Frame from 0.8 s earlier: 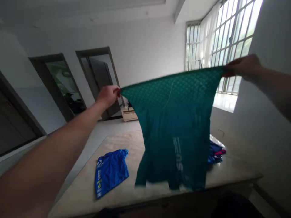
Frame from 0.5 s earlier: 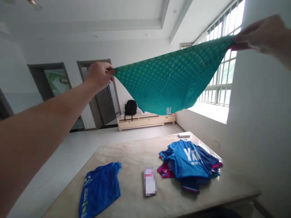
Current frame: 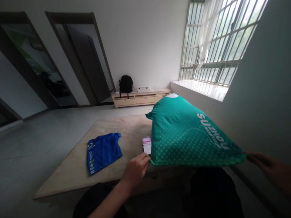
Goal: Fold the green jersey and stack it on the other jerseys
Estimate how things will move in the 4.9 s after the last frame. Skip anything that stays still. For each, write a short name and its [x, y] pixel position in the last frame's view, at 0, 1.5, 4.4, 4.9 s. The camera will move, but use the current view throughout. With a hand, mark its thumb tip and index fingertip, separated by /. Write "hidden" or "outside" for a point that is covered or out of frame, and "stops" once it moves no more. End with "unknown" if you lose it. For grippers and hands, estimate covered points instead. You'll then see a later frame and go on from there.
green jersey: [189, 134] [192, 160] [189, 147] [189, 147]
right hand: [247, 155]/[246, 154] [239, 190]/[240, 187] [227, 155]/[223, 156] [226, 154]/[223, 156]

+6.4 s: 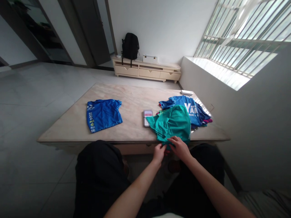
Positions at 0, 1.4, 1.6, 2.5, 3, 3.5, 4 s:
green jersey: [173, 124] [172, 128] [172, 129] [192, 135] [185, 147] [177, 163] [177, 151]
left hand: [167, 143]/[167, 145] [163, 142]/[162, 145] [165, 139]/[159, 140] [161, 115]/[159, 117] [160, 123]/[160, 121] [141, 134]/[141, 132] [138, 135]/[135, 132]
right hand: [170, 144]/[166, 140] [182, 141]/[182, 142] [186, 141]/[186, 142] [228, 126]/[226, 120] [240, 129]/[225, 136] [221, 150]/[221, 147] [225, 149]/[225, 143]

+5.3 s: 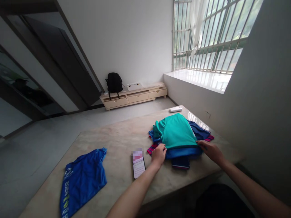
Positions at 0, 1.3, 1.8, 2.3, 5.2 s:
green jersey: [176, 132] [177, 137] [176, 137] [175, 138] [171, 158]
blue jersey with 2024 print: [84, 180] [84, 180] [84, 180] [84, 180] outside
left hand: [166, 149]/[168, 150] [170, 157]/[169, 156] [158, 142]/[157, 137] [157, 146]/[155, 142] unknown
right hand: [199, 145]/[197, 144] [202, 148]/[201, 146] [201, 153]/[198, 148] [194, 155]/[190, 154] unknown

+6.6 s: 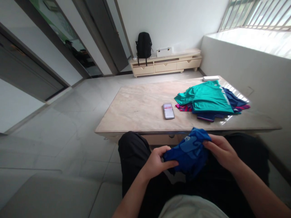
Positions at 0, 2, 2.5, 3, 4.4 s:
blue jersey with 2024 print: [189, 154] [198, 153] [197, 147] [190, 148] [192, 181]
left hand: [180, 166]/[174, 159] [188, 166]/[187, 152] [166, 140]/[165, 136] [161, 135]/[161, 132] [201, 151]/[186, 148]
right hand: [201, 143]/[194, 142] [204, 135]/[203, 135] [224, 133]/[221, 128] [222, 132]/[216, 126] [200, 158]/[200, 156]

